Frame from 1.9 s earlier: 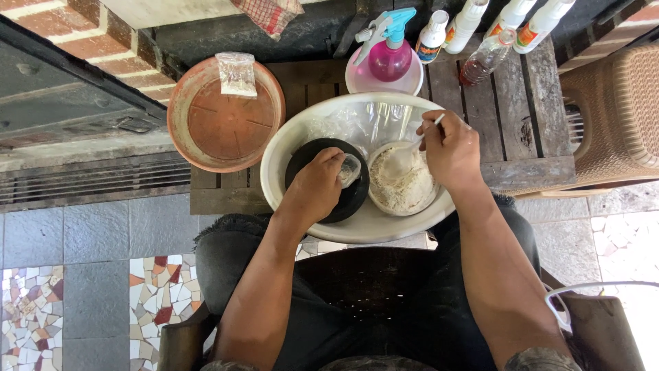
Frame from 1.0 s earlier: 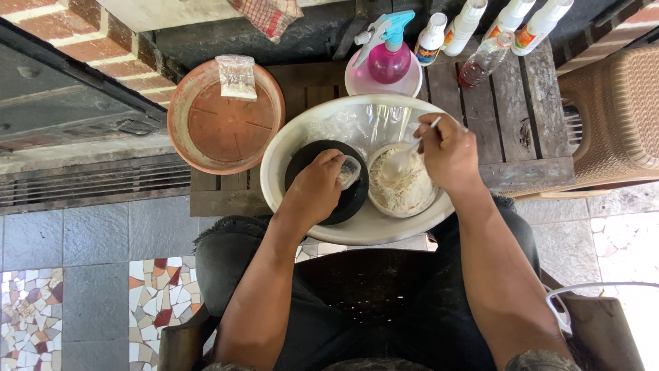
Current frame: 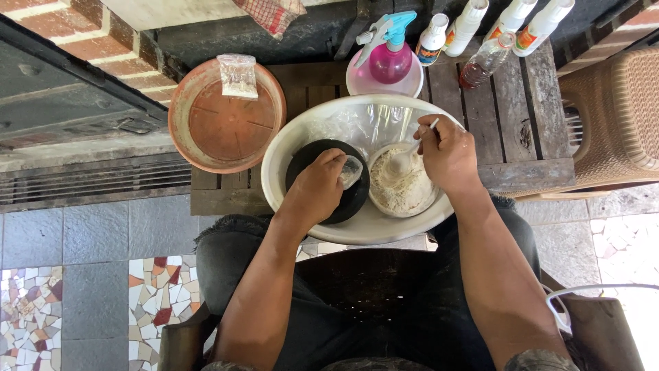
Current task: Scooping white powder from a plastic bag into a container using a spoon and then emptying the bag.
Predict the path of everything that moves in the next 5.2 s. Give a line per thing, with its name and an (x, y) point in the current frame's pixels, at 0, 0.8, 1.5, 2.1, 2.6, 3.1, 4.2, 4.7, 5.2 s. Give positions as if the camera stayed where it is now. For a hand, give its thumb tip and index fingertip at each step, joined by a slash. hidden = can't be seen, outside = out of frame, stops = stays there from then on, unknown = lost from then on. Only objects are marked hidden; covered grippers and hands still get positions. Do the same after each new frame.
white plastic spoon: (413, 148) (413, 149) (415, 149) (427, 143) (396, 148) (384, 156) (412, 150) stops
right hand: (426, 128)/(421, 124) (423, 130)/(419, 124) (430, 128)/(423, 122) (451, 119)/(442, 116) (418, 127)/(413, 123) (404, 145)/(398, 134) (428, 133)/(418, 124) (423, 136)/(412, 130) (422, 134)/(416, 129)

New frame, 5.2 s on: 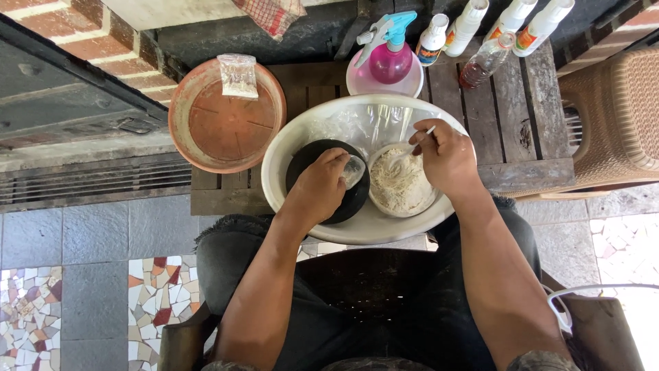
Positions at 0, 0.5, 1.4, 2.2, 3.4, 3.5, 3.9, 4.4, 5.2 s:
white plastic spoon: (411, 150) (413, 150) (409, 148) (414, 145) (417, 143) (418, 144) (423, 140) (420, 142) (431, 141)
right hand: (422, 134)/(416, 129) (427, 134)/(419, 128) (420, 135)/(413, 128) (427, 129)/(424, 122) (432, 125)/(429, 118) (432, 125)/(428, 118) (441, 121)/(437, 113) (438, 122)/(434, 115) (459, 120)/(451, 113)

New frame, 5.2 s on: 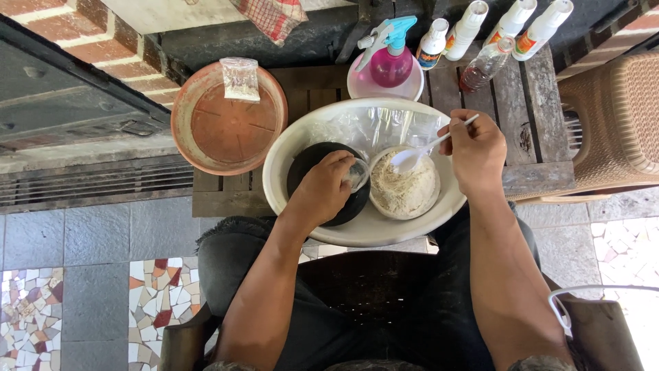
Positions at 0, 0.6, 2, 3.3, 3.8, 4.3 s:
white plastic spoon: (431, 144) (371, 166) hidden hidden hidden (435, 149)
small clear zip bag: (357, 175) (357, 174) (344, 166) (360, 160) stops
left hand: (347, 182)/(354, 160) (350, 178)/(355, 157) (326, 162)/(338, 151) (345, 157)/(345, 164) (349, 161)/(351, 166) (343, 153)/(348, 160)
right hand: (460, 123)/(451, 117) (375, 159)/(370, 153) (370, 161)/(369, 160) (372, 148)/(370, 157) (372, 151)/(371, 162) (372, 146)/(373, 164)

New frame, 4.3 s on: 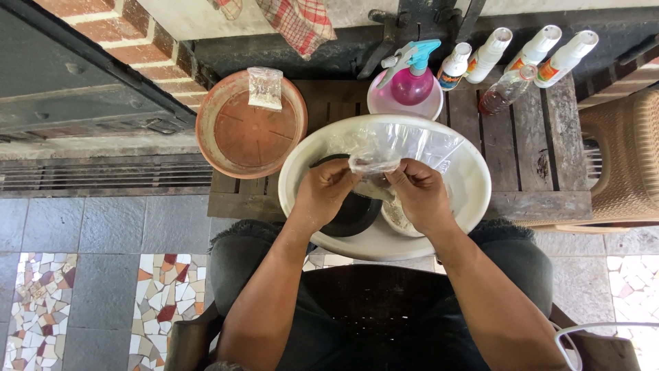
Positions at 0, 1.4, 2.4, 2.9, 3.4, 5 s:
small clear zip bag: (373, 173) (368, 175) (252, 108) (253, 104) (281, 99) (281, 99)
left hand: (359, 168)/(363, 175) (354, 167)/(355, 163) (239, 111)/(242, 111) (242, 100)/(228, 90) (329, 123)/(399, 126) (374, 173)/(409, 152)
right hand: (388, 163)/(387, 180) (384, 171)/(386, 168) (387, 187)/(385, 183) (394, 188)/(390, 188) (364, 241)/(373, 176) (408, 159)/(416, 112)

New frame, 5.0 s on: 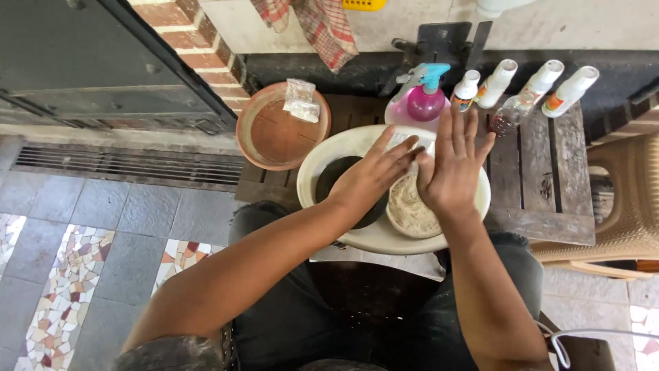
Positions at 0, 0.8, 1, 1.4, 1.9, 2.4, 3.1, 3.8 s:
left hand: (378, 180)/(411, 164) (370, 154)/(364, 133) (377, 188)/(382, 140) (372, 195)/(371, 146) (341, 123)/(406, 122) (307, 149)/(385, 146) (358, 146)/(360, 134) (366, 151)/(360, 152)
right hand: (407, 166)/(417, 125) (376, 174)/(375, 136) (374, 184)/(362, 148) (379, 178)/(370, 140) (342, 207)/(355, 152) (392, 176)/(403, 147) (426, 156)/(430, 144) (432, 152)/(434, 143)

